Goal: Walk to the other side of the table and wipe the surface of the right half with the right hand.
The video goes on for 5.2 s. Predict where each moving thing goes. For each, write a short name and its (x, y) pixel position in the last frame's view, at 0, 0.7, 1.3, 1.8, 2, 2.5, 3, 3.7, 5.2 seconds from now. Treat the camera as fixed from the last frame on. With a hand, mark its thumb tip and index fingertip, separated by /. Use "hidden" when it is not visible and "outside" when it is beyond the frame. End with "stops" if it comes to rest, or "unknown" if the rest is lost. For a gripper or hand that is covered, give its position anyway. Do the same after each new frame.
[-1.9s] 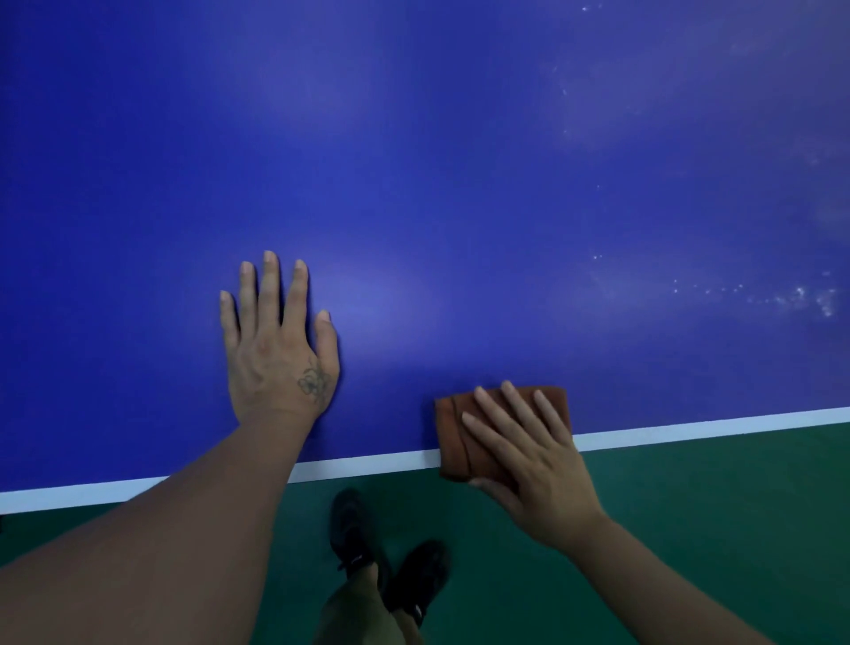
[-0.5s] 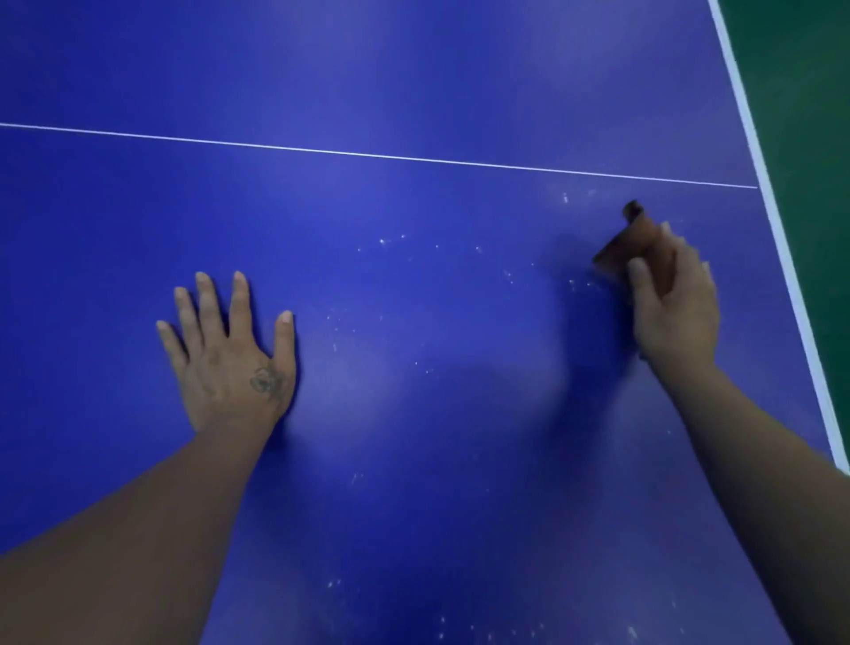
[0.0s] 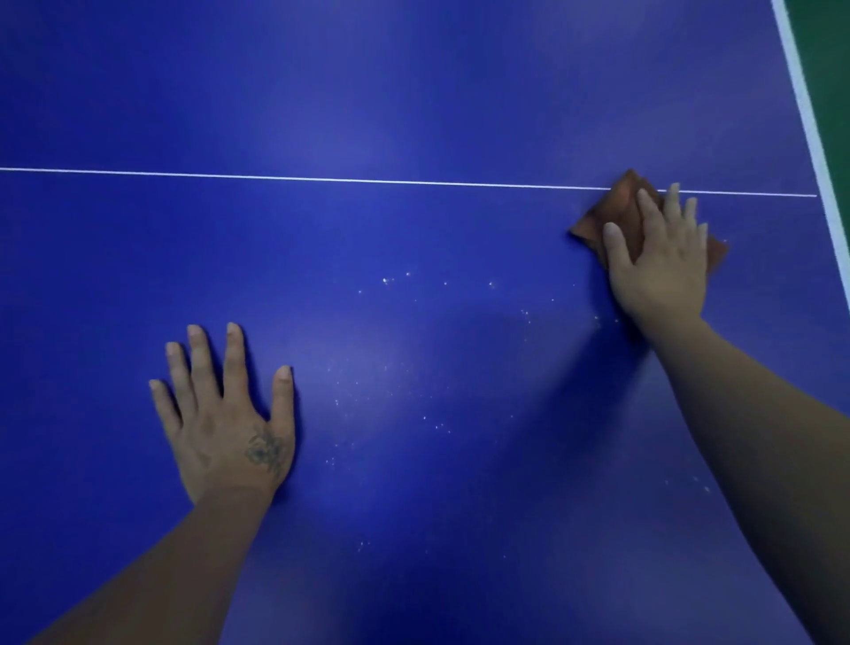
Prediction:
folded brown cloth: (643, 234) (429, 276) (426, 246) (383, 190) (384, 195) (363, 389) (397, 246) (490, 276) (333, 436)
left hand: (280, 372)/(221, 329) (278, 372)/(220, 330) (273, 370)/(219, 327) (274, 371)/(220, 329) (274, 371)/(221, 328) (255, 373)/(216, 330) (257, 372)/(215, 329) (258, 374)/(216, 331) (256, 498)/(223, 443)
right hand: (615, 224)/(648, 195) (411, 273)/(409, 240) (388, 251)/(402, 204) (348, 183)/(346, 166) (347, 206)/(346, 164) (347, 401)/(329, 372) (366, 263)/(366, 212) (471, 273)/(465, 250) (309, 466)/(289, 420)

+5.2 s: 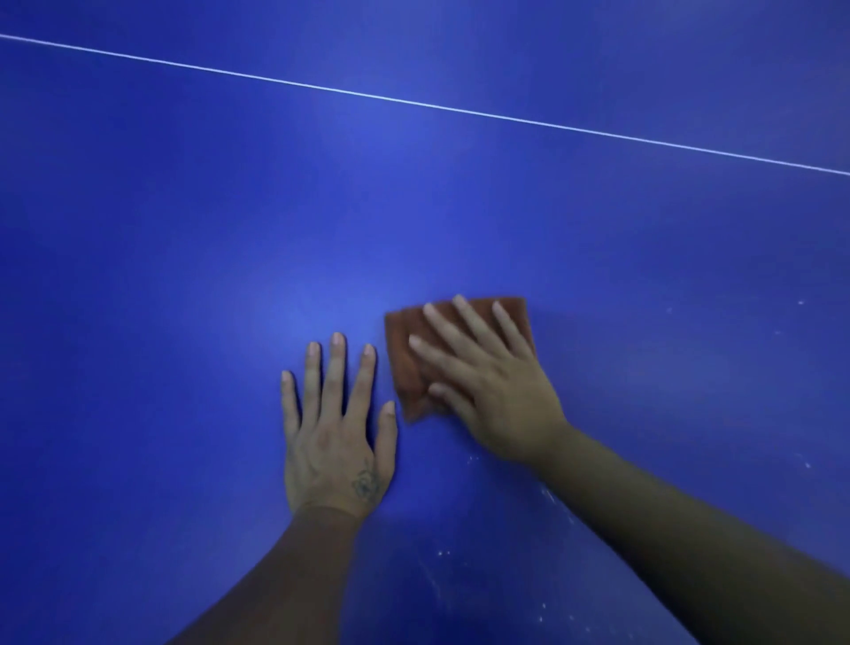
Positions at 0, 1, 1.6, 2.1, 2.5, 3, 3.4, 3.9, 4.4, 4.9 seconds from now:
folded brown cloth: (460, 355) (469, 489) (598, 362) (542, 549) (519, 409) (458, 520) (474, 530) (598, 473) (508, 637) (403, 577)
left hand: (380, 401)/(357, 346) (380, 403)/(357, 347) (382, 404)/(357, 346) (342, 495)/(310, 434) (331, 566)/(308, 501) (329, 564)/(305, 498) (328, 566)/(305, 499) stops
right hand: (436, 378)/(418, 335) (452, 511)/(433, 477) (563, 372)/(580, 320) (545, 554)/(531, 510) (485, 420)/(490, 371) (427, 539)/(432, 476) (492, 545)/(477, 495) (564, 488)/(588, 434) outside/(498, 593) (391, 607)/(375, 553)

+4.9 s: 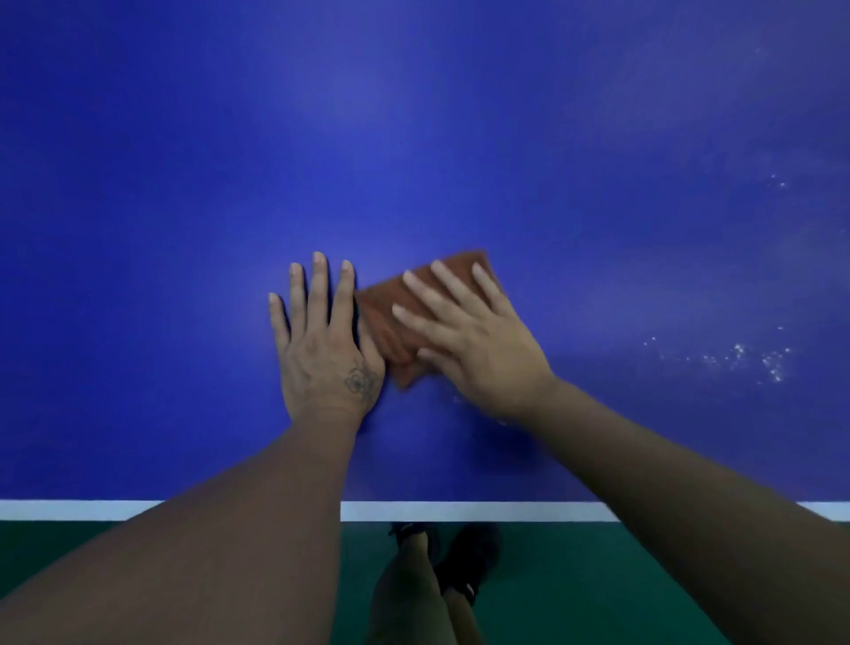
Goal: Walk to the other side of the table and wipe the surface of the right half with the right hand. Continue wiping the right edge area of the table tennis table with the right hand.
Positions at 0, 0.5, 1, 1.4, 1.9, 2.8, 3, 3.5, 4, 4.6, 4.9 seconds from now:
folded brown cloth: (432, 317) (507, 266) (565, 234) (532, 431) (584, 305) (495, 330) (449, 432) (488, 353) (458, 519) outside outside
left hand: (359, 313)/(335, 262) (362, 309)/(335, 261) (363, 310)/(335, 262) (365, 309)/(336, 263) (364, 311)/(335, 262) (358, 418)/(331, 355) (354, 417)/(328, 354) (354, 418)/(328, 355) (351, 424)/(327, 360) (719, 584)/(636, 470) outside/(816, 453)
right hand: (425, 342)/(404, 302) (527, 269)/(512, 227) (536, 254)/(544, 198) (518, 451)/(507, 403) (556, 318)/(563, 269) (468, 344)/(470, 295) (430, 452)/(423, 397) (492, 378)/(494, 328) (450, 548)/(443, 496) outside outside

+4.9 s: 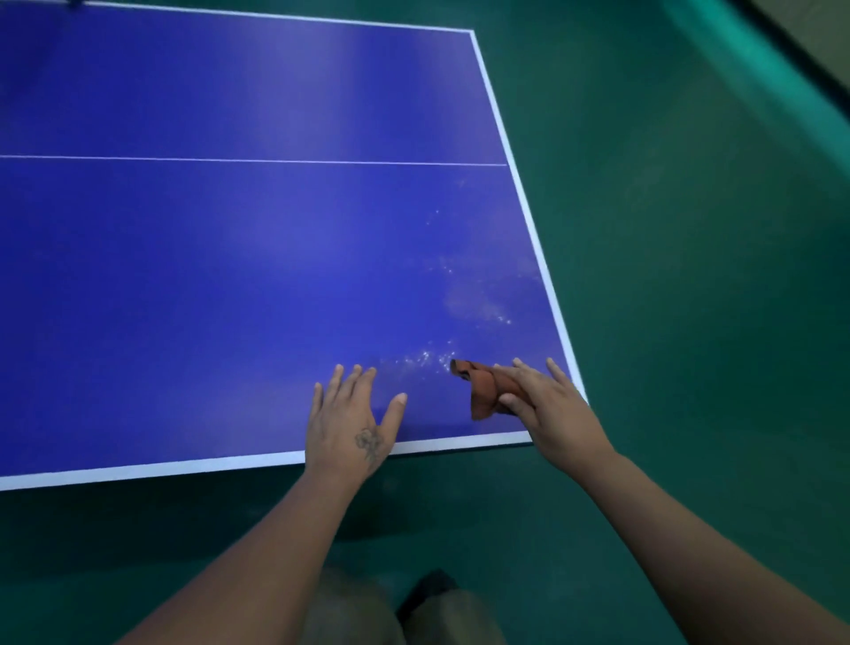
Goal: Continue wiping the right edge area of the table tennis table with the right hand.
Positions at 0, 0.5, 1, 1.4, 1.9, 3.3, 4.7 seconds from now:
folded brown cloth: (493, 388) (514, 292) (499, 209) (461, 151) (458, 163) (436, 225) (420, 194)
left hand: (397, 394)/(367, 366) (419, 297)/(391, 285) (419, 226)/(393, 217) (404, 204)/(382, 188) (401, 209)/(380, 193) (390, 209)/(377, 192) (356, 251)/(332, 235)
right hand: (504, 392)/(498, 366) (526, 299)/(520, 279) (506, 211)/(501, 203) (469, 152)/(468, 139) (450, 166)/(446, 153) (432, 230)/(423, 222) (411, 191)/(414, 194)

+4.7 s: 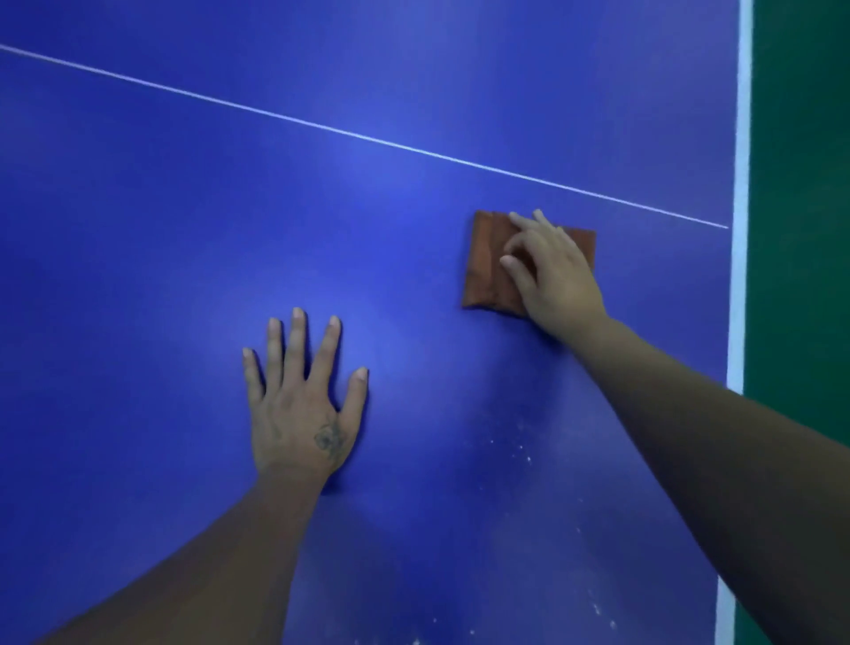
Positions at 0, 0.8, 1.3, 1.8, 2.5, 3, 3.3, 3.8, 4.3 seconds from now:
folded brown cloth: (526, 265) (459, 297) (472, 342) (542, 316) (500, 503) (500, 290) (452, 421) (410, 468) (411, 487)
left hand: (357, 369)/(326, 318) (355, 369)/(324, 318) (357, 369)/(325, 318) (357, 373)/(325, 320) (356, 373)/(323, 320) (355, 372)/(324, 320) (356, 372)/(322, 320) (318, 451)/(298, 395) (285, 531)/(270, 468)
right hand: (510, 257)/(514, 259) (468, 298)/(459, 271) (445, 366)/(444, 314) (550, 328)/(546, 295) (477, 515)/(472, 467) (485, 305)/(484, 269) (434, 441)/(437, 390) (410, 486)/(429, 469) (385, 511)/(397, 447)

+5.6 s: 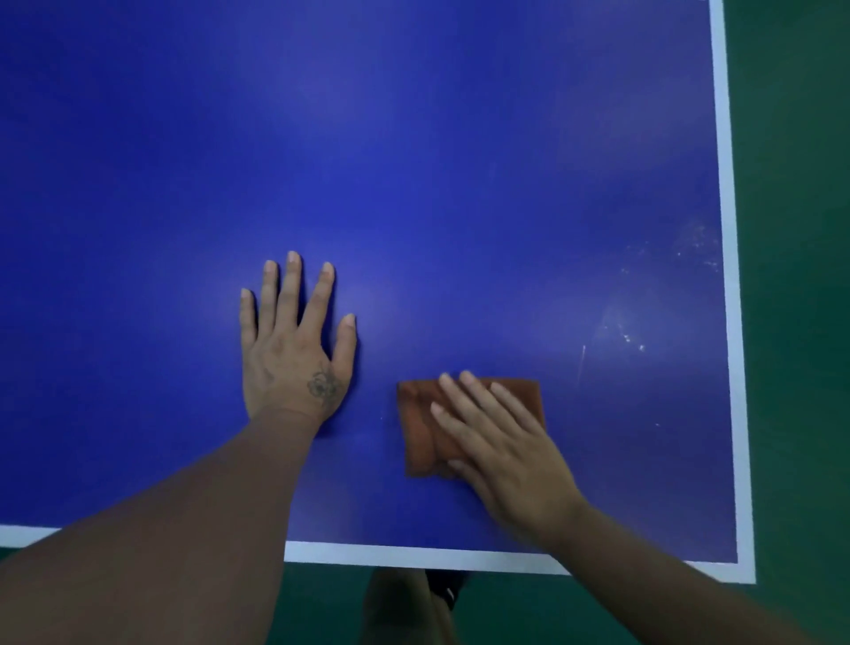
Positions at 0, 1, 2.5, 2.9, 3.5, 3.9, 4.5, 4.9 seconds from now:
folded brown cloth: (470, 427) (399, 495) (469, 383) (412, 537) (493, 418) (452, 553) (497, 528) (636, 337)
left hand: (344, 313)/(316, 261) (343, 314)/(318, 262) (343, 422)/(322, 365) (341, 422)/(319, 365) (341, 425)/(320, 367) (339, 424)/(318, 368) (405, 428)/(376, 363) (551, 314)/(510, 259)
right hand: (454, 448)/(439, 399) (380, 527)/(358, 475) (450, 404)/(444, 352) (383, 577)/(364, 523) (472, 437)/(464, 388) (435, 583)/(419, 527) (527, 556)/(519, 490) (660, 360)/(658, 310)

